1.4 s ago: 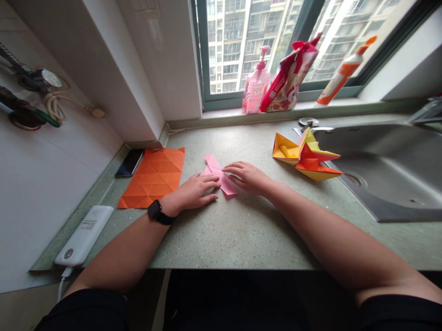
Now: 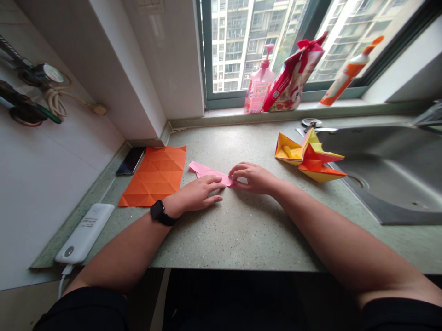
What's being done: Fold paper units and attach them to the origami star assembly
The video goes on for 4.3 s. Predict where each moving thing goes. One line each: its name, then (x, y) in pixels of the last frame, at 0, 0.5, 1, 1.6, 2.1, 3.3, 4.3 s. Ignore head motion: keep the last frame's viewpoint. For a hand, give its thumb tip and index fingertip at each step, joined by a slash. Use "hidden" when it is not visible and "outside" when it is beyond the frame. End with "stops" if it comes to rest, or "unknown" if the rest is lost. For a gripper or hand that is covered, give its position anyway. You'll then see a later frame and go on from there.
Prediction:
pink folded origami paper: (211, 174) (212, 174) (212, 173) (212, 174) (214, 175) (210, 173) (226, 174)
right hand: (233, 184)/(230, 185) (232, 179)/(231, 181) (230, 180)/(226, 177) (231, 182)/(226, 170) (239, 173)/(233, 164) (232, 182)/(226, 184) (228, 185)/(223, 185)

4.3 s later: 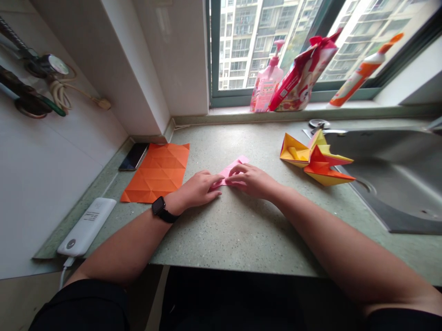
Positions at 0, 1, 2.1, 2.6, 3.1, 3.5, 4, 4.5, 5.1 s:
left hand: (220, 193)/(225, 183) (219, 188)/(229, 182) (221, 195)/(217, 195) (221, 194)/(225, 194) (220, 197)/(220, 199) (215, 201)/(216, 202) (217, 202)/(220, 200) (216, 201)/(215, 203) (217, 196)/(220, 192)
right hand: (231, 185)/(225, 184) (234, 180)/(227, 185) (222, 188)/(228, 183) (228, 183)/(226, 176) (225, 185)/(225, 175) (225, 185)/(226, 177) (226, 184)/(226, 177) (238, 170)/(234, 163) (241, 173)/(229, 168)

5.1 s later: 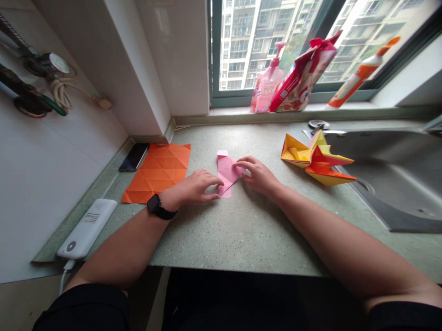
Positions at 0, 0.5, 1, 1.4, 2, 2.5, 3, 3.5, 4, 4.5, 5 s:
pink folded origami paper: (227, 174) (226, 168) (228, 164) (220, 164) (224, 175) (226, 178) (228, 179) (230, 175) stops
left hand: (219, 197)/(222, 192) (218, 179)/(222, 175) (212, 165)/(209, 166) (197, 151)/(188, 141) (219, 184)/(223, 172) (222, 194)/(228, 189) (226, 208)/(226, 194) (227, 198)/(224, 194) (224, 195)/(225, 194) stops
right hand: (243, 174)/(230, 168) (242, 163)/(235, 163) (238, 166)/(236, 165) (232, 182)/(227, 161) (233, 177)/(229, 159) (233, 181)/(224, 180) (234, 181)/(227, 182) (230, 187)/(227, 189) (228, 194)/(226, 194) (227, 189)/(228, 191) (226, 189)/(227, 189)

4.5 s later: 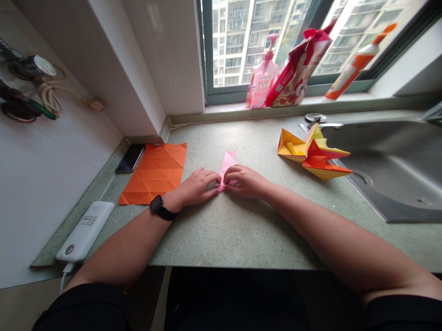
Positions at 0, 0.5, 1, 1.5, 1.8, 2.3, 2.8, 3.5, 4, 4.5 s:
pink folded origami paper: (225, 171) (226, 170) (226, 169) (227, 171) (226, 172) (227, 172) (226, 173) (228, 171) (216, 177) (214, 181)
left hand: (221, 190)/(221, 187) (218, 192)/(221, 191) (218, 193)/(218, 191) (217, 195)/(220, 192) (217, 195)/(219, 192) (219, 202)/(221, 198) (212, 203)/(210, 203) (220, 197)/(221, 198) (206, 178)/(203, 174) (211, 182)/(209, 172)
right hand: (224, 187)/(225, 189) (223, 186)/(224, 187) (219, 189)/(223, 184) (219, 190)/(222, 177) (225, 187)/(223, 170) (224, 187)/(223, 170) (224, 187)/(223, 170) (224, 186)/(224, 170) (225, 181)/(224, 175) (223, 201)/(216, 187)

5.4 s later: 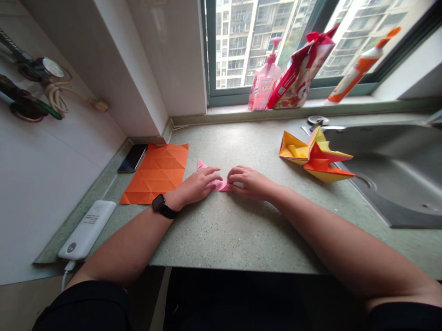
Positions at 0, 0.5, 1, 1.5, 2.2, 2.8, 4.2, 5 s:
pink folded origami paper: (215, 181) (213, 180) (213, 179) (214, 178) (216, 178) (216, 179) (218, 177) (224, 183)
left hand: (215, 184)/(222, 183) (219, 191)/(227, 192) (222, 194)/(226, 196) (222, 193)/(223, 198) (220, 196)/(222, 198) (226, 209)/(233, 194) (214, 182)/(210, 165) (221, 194)/(224, 177)
right hand: (228, 187)/(229, 190) (229, 186)/(231, 187) (228, 187)/(228, 184) (224, 190)/(221, 173) (235, 183)/(228, 167) (231, 188)/(226, 172) (232, 181)/(227, 171) (234, 165)/(228, 161)

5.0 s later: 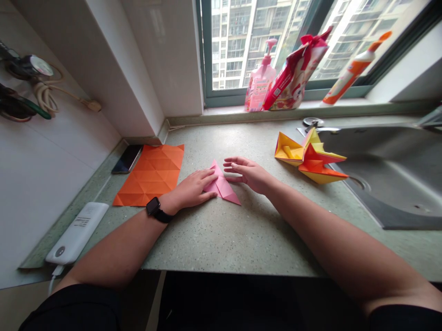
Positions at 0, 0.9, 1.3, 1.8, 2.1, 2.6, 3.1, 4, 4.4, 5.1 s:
pink folded origami paper: (220, 184) (220, 184) (220, 183) (221, 183) (221, 173) (218, 173) (216, 176) (219, 181) stops
left hand: (216, 195)/(220, 178) (216, 196)/(216, 180) (216, 196)/(216, 181) (216, 195)/(218, 177) (218, 191)/(214, 159) (213, 186)/(211, 157) (218, 184)/(215, 164) (210, 178)/(221, 165) (204, 180)/(219, 172) (205, 183)/(214, 182)
right hand: (229, 166)/(223, 162) (227, 169)/(224, 165) (227, 169)/(224, 164) (223, 177)/(222, 164) (224, 172)/(226, 152) (224, 180)/(217, 151) (223, 176)/(215, 158) (231, 176)/(221, 165) (231, 175)/(221, 169) (229, 180)/(220, 178)

